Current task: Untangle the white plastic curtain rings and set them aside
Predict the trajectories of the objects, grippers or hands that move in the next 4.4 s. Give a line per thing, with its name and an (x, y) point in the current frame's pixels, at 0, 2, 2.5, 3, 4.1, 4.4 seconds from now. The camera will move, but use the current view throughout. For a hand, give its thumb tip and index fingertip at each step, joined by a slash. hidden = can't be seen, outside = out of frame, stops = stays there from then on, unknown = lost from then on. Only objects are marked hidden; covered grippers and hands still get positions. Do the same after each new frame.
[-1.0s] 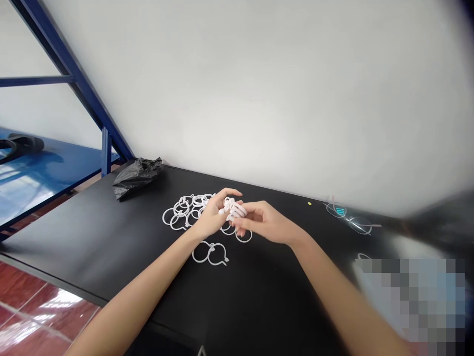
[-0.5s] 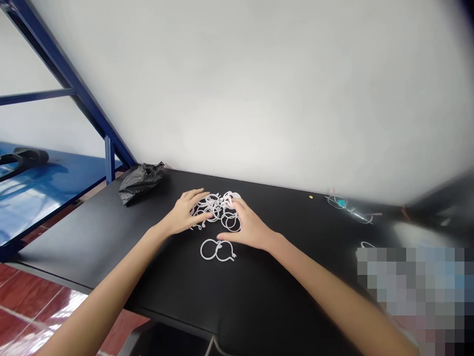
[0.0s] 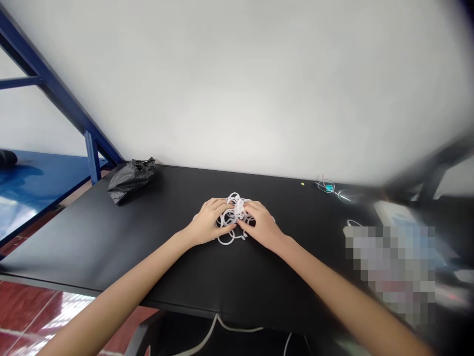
tangled pile of white curtain rings: (233, 215) (252, 218) stops

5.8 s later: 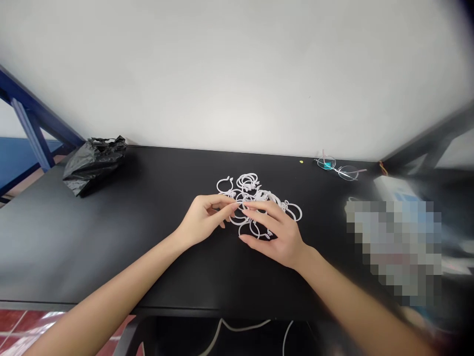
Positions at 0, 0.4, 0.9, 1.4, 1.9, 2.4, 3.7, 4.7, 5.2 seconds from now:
white plastic curtain ring: (237, 213) (235, 219) (245, 206) (233, 225) (198, 189) (182, 182) stops
white plastic curtain ring: (224, 185) (224, 185) (224, 185) (224, 185) (224, 185) (224, 185) (227, 189) (246, 239) (243, 242)
left hand: (239, 206)/(239, 210) (237, 205)/(239, 213) (223, 196)/(227, 181) (242, 227)/(240, 224) (215, 189)/(208, 187) (196, 181)/(187, 174) (235, 205)/(239, 194) (242, 236)/(249, 241) (242, 245)/(232, 254)
right hand: (249, 229)/(246, 213) (250, 228)/(247, 221) (262, 215)/(257, 209) (246, 234)/(242, 232) (251, 226)/(246, 214) (265, 212)/(258, 212) (266, 211)/(260, 213) (256, 241)/(255, 224) (255, 240)/(249, 227)

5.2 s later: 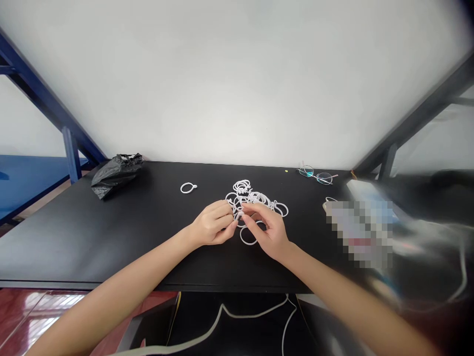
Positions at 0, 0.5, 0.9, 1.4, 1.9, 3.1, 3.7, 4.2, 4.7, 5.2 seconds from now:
white plastic curtain ring: (236, 214) (235, 216) (234, 222) (188, 180) (189, 186) (188, 193) stops
white plastic curtain ring: hidden hidden hidden hidden hidden (234, 212) (246, 212) (246, 215) (246, 215) (191, 188)
left hand: (236, 222)/(229, 231) (237, 220)/(239, 217) (232, 220)/(231, 226) (193, 177)/(189, 180) (195, 184)/(189, 182) (240, 209)/(237, 204) (246, 198)/(247, 197) (246, 197)/(238, 209) (246, 198)/(239, 210) (204, 183)/(197, 186)
right hand: (245, 219)/(241, 207) (243, 223)/(238, 222) (240, 226)/(235, 228) (255, 203)/(254, 196) (256, 200)/(253, 197) (240, 217)/(236, 208) (249, 202)/(249, 202) (245, 212)/(246, 208) (246, 214)/(246, 207) (262, 196)/(262, 197)

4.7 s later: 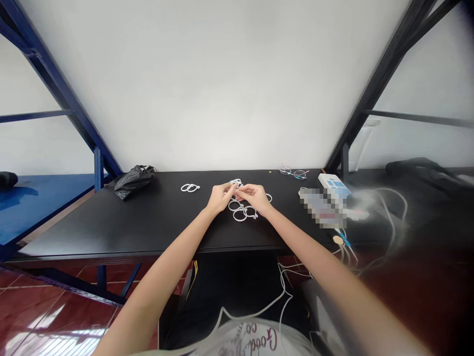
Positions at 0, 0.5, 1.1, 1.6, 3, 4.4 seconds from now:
white plastic curtain ring: (235, 191) (195, 184) stops
left hand: (236, 184)/(231, 196) (204, 182)/(199, 185) (201, 186)/(195, 184) (224, 193)/(225, 192) (232, 193)/(230, 187) (230, 200)/(231, 198)
right hand: (235, 193)/(236, 192) (247, 181)/(248, 185) (250, 182)/(251, 185) (250, 182)/(252, 185) (250, 184)/(250, 187) (248, 185)/(248, 188)

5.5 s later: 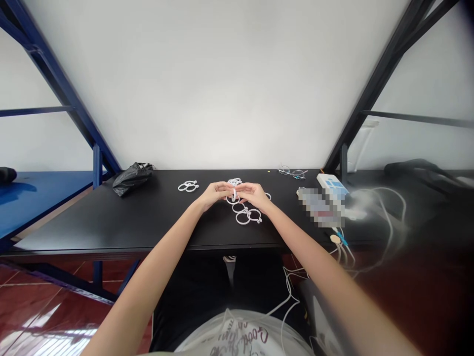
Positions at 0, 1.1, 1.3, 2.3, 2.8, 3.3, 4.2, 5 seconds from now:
white plastic curtain ring: (233, 194) (233, 191) (234, 190) (231, 193) (235, 193) (235, 192) (189, 191) (189, 194)
left hand: (233, 193)/(234, 189) (229, 186)/(229, 183) (231, 187)/(231, 183) (230, 190)/(230, 184) (236, 191)/(233, 195) (233, 186)/(227, 194) (210, 182)/(205, 186) (237, 202)/(233, 202)
right hand: (235, 193)/(234, 189) (243, 195)/(235, 194) (243, 195)/(235, 194) (234, 197)/(231, 195) (233, 194)/(234, 195) (231, 195)/(233, 193) (244, 218)/(238, 216) (239, 191)/(244, 195)

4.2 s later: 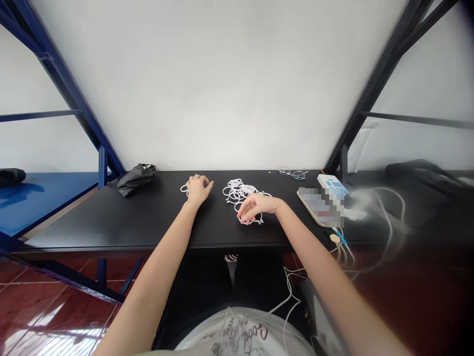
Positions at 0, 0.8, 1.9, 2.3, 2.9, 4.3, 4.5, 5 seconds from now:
white plastic curtain ring: hidden (235, 201) (237, 202) (236, 192) (240, 192) (196, 185) stops
left hand: (211, 183)/(207, 187) (238, 202)/(234, 202) (240, 210)/(237, 208) (236, 191)/(235, 196) (240, 189)/(241, 193) (200, 189)/(195, 185) (210, 187)/(210, 180) (227, 201)/(229, 200)
right hand: (245, 217)/(239, 215) (240, 191)/(245, 195) (240, 191)/(245, 195) (240, 188)/(242, 192) (242, 186)/(243, 188) (245, 180)/(246, 185) stops

